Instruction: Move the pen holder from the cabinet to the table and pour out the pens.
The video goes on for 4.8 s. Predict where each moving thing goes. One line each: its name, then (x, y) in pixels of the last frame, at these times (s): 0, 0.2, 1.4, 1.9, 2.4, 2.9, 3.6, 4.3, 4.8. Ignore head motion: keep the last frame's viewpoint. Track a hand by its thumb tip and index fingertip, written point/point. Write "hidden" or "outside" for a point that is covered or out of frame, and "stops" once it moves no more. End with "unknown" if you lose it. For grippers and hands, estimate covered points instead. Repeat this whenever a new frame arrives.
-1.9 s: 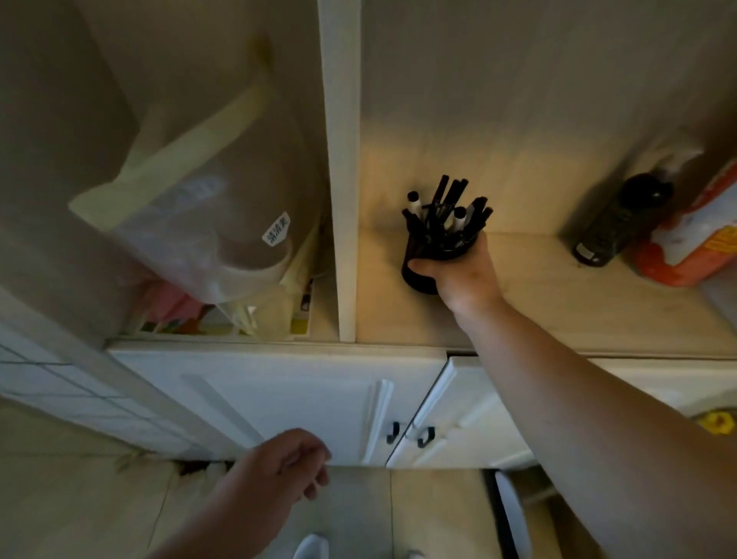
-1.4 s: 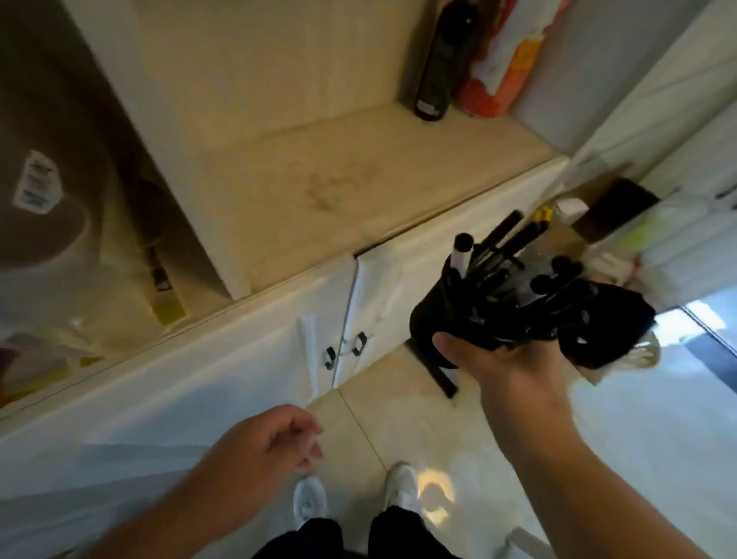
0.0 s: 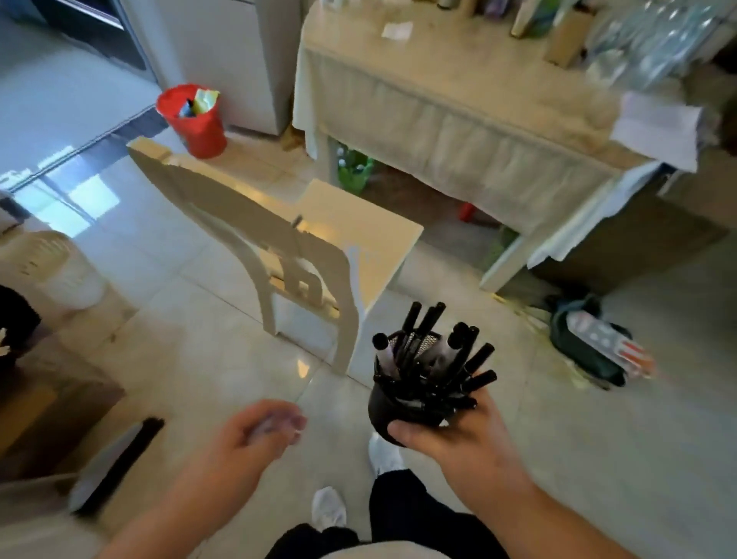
black mesh pen holder: (415, 394) (486, 401) (675, 195) (644, 121) (626, 65) (566, 54) (528, 47) (494, 40) (489, 40)
bunch of black and white markers: (435, 355) (506, 367) (668, 199) (645, 128) (619, 77) (568, 67) (528, 57) (478, 54) (460, 54)
left hand: (284, 437)/(298, 422) (336, 419)/(356, 413) (538, 235)/(564, 227) (551, 146)/(558, 149) (548, 91)/(553, 92) (509, 61)/(514, 66) (476, 58)/(482, 58) (448, 35)/(455, 31) (452, 36)/(456, 36)
right hand: (396, 429)/(404, 368) (457, 430)/(471, 368) (648, 211)/(682, 165) (629, 131)/(639, 105) (615, 70)/(622, 47) (561, 59)/(563, 43) (522, 44)/(529, 41) (488, 40)/(494, 38) (488, 37)/(488, 35)

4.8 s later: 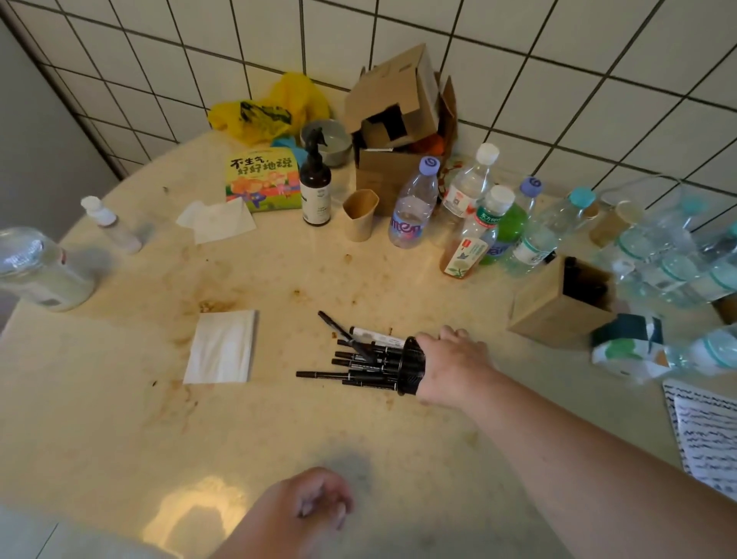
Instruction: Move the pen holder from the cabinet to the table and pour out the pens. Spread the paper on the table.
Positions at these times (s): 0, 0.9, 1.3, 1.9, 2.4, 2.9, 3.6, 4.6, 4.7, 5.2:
black mesh pen holder: (421, 367) (488, 395) (490, 378) (500, 389) stops
bunch of black and white markers: (368, 362) (387, 367) stops
paper sheet with bold wavy lines: (706, 436) (706, 436) (706, 436) (706, 436) (706, 436) (706, 436) (708, 496) (668, 499) (642, 489) (527, 457)
left hand: (340, 504)/(351, 511) (353, 493)/(373, 501) (354, 490)/(373, 502) (430, 535)/(453, 539) outside outside outside outside outside (488, 537)/(512, 543)
right hand: (422, 388)/(416, 346) (480, 430)/(494, 368) (465, 406)/(501, 361) (523, 470)/(535, 436) outside outside outside outside outside outside

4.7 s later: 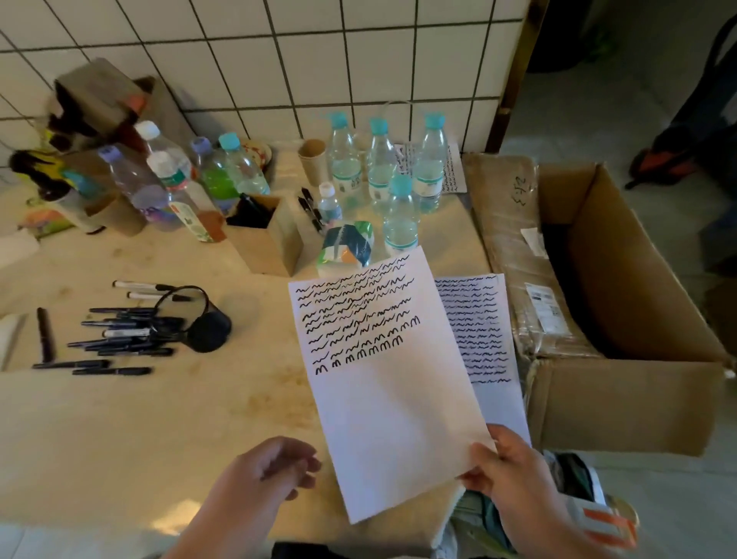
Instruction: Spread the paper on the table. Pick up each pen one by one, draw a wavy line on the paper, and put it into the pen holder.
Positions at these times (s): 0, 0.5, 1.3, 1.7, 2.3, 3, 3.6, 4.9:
paper sheet with bold wavy lines: (386, 378) (269, 376) (131, 417) (88, 400) (112, 400) (122, 428) (143, 422) (158, 411)
black double-ended marker: (112, 371) (112, 371) (112, 371) (112, 371) (112, 371) (112, 371) (112, 371) (59, 393)
left hand: (294, 468)/(310, 464) (129, 431)/(143, 430) outside/(10, 442) outside (24, 382)/(23, 374) (37, 383)/(35, 336) (62, 388)/(72, 369) (82, 360)/(88, 340)
right hand: (475, 451)/(461, 439) (292, 461)/(285, 443) (174, 494)/(166, 477) (69, 436)/(85, 418) (95, 379)/(97, 364) (99, 454)/(113, 417) (116, 365)/(108, 353) (56, 394)/(69, 388)

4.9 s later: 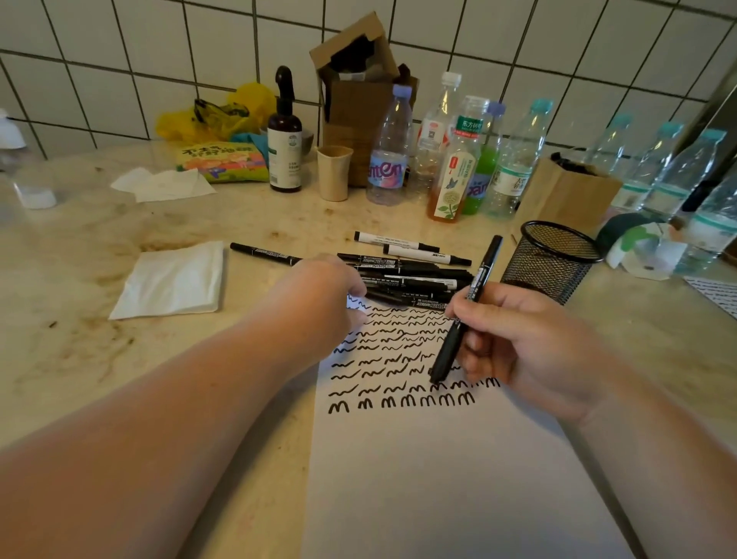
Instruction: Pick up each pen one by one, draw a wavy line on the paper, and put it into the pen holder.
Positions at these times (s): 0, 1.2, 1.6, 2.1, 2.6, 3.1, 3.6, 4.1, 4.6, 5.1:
paper sheet with bold wavy lines: (443, 421) (428, 441) stops
black double-ended marker: (466, 309) (491, 336) (498, 332) (425, 375) (422, 381) (424, 381) (450, 364) (487, 321) (449, 323) (448, 328)
left hand: (370, 306)/(368, 282) (420, 352)/(402, 379) (378, 316)/(368, 323) (382, 363)/(373, 352) (381, 374)/(374, 362) (380, 375)/(374, 365) (388, 365)/(379, 363) (370, 330)/(369, 341) (377, 323)/(372, 345) (391, 327)/(383, 354)
right hand: (456, 311)/(445, 315) (449, 319)/(456, 341) (446, 340)/(446, 343) (388, 372)/(384, 393) (373, 379)/(379, 398) (380, 377)/(380, 396) (410, 362)/(403, 383) (464, 303)/(448, 316) (438, 313)/(435, 318) (433, 325)/(425, 326)

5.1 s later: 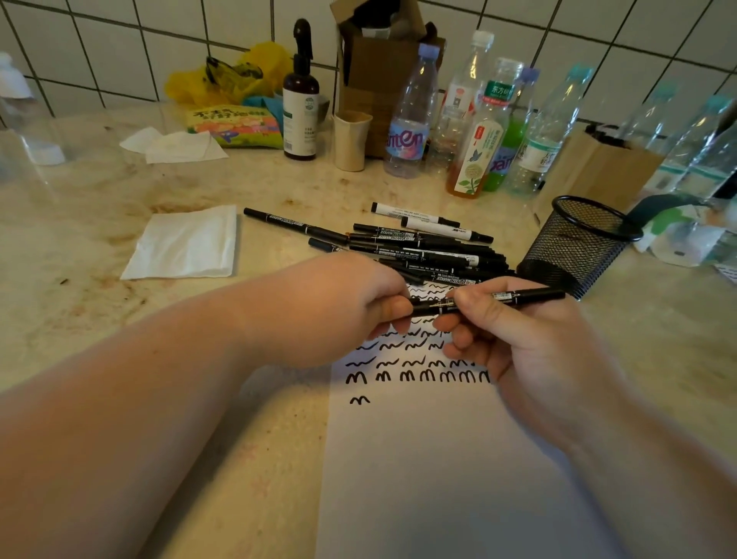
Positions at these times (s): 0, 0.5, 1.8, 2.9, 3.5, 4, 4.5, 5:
black double-ended marker: (474, 302) (660, 199) (582, 245) stops
black double-ended marker: (363, 260) (363, 260) (369, 257) (515, 308) (487, 351) (467, 367) (498, 350) (518, 301)
left hand: (412, 299)/(403, 327) (400, 327)/(392, 324) (396, 338)/(394, 321) (452, 343)/(427, 336) (417, 318)/(377, 323) (409, 333)/(379, 326) (408, 332)/(381, 328) (407, 323)/(399, 315)
right hand: (460, 297)/(451, 298) (664, 190)/(632, 180) (386, 270)/(395, 264) (442, 304)/(431, 318) (449, 329)/(445, 355) (425, 350)/(430, 370) (465, 338)/(465, 357) (506, 272)/(490, 288)

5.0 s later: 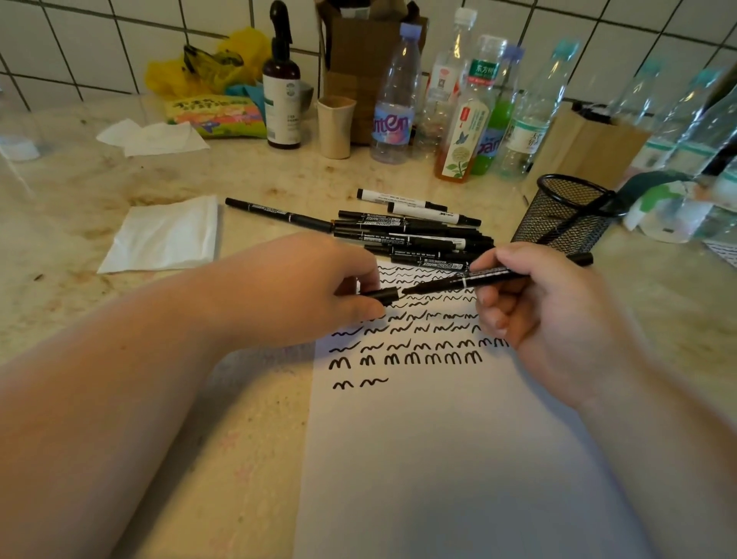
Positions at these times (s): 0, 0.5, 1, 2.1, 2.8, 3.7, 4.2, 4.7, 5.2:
black double-ended marker: (495, 275) (463, 278) (445, 290) (653, 137) hidden (593, 203) stops
black double-ended marker: (428, 252) (428, 252) (428, 252) (428, 252) (428, 252) (473, 241) (486, 274) (553, 247) (525, 308)
left hand: (390, 306)/(383, 300) (400, 292)/(397, 292) (395, 293)/(392, 306) (394, 303)/(390, 300) (393, 302)/(390, 305) (414, 299)/(400, 296) (430, 301)/(405, 321) (404, 300)/(377, 331) (400, 313)/(373, 318)
right hand: (489, 251)/(472, 268) (471, 268)/(455, 271) (458, 281)/(443, 287) (674, 142)/(653, 116) (571, 175)/(580, 154) (442, 263)/(439, 252) (444, 258)/(426, 275) (506, 246)/(487, 255) (481, 309)/(475, 330)

